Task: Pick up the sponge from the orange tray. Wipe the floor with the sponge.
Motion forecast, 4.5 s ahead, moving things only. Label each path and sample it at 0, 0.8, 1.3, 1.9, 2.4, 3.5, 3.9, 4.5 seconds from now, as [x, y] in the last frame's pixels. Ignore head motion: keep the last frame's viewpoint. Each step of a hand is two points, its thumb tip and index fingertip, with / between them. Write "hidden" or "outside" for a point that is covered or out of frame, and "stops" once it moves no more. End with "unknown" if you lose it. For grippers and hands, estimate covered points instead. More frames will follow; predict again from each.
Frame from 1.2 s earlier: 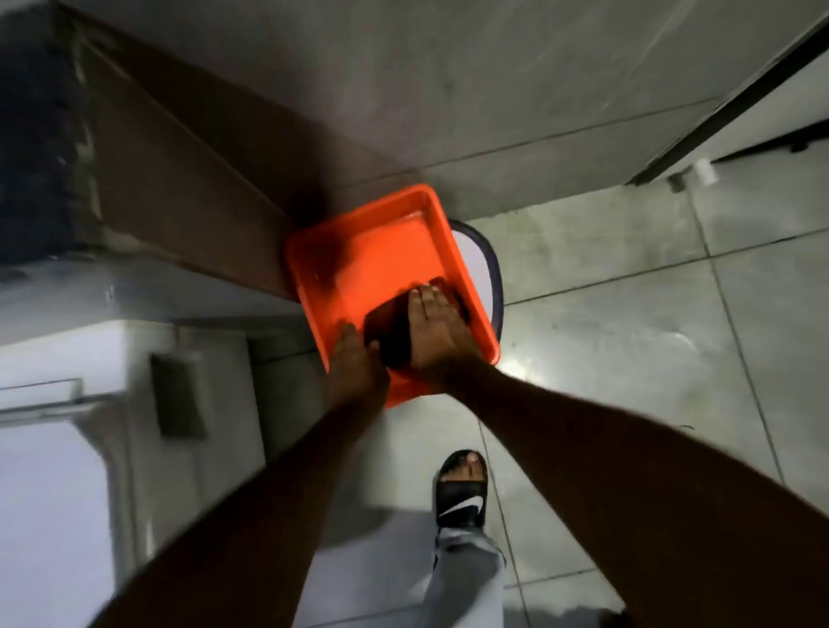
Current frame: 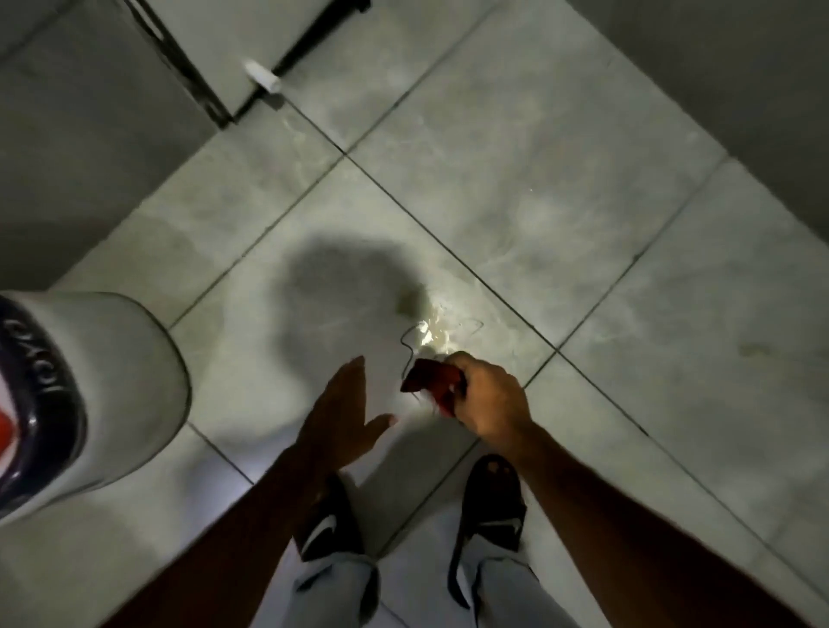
dark red sponge pad: [435, 382] [471, 358] [443, 341] [423, 272] [519, 325] [477, 276] [410, 349] [412, 412]
left hand: [396, 415]/[358, 357] [353, 399]/[334, 339] [354, 397]/[334, 339] [355, 399]/[335, 339] [355, 401]/[335, 340] [355, 399]/[334, 340] [356, 399]/[335, 339] [371, 389]/[340, 370]
right hand: [435, 399]/[442, 372] [450, 380]/[455, 347] [445, 370]/[422, 347] [415, 297]/[401, 266] [500, 347]/[507, 316] [458, 294]/[467, 262] [385, 375]/[389, 336] [417, 416]/[417, 394]

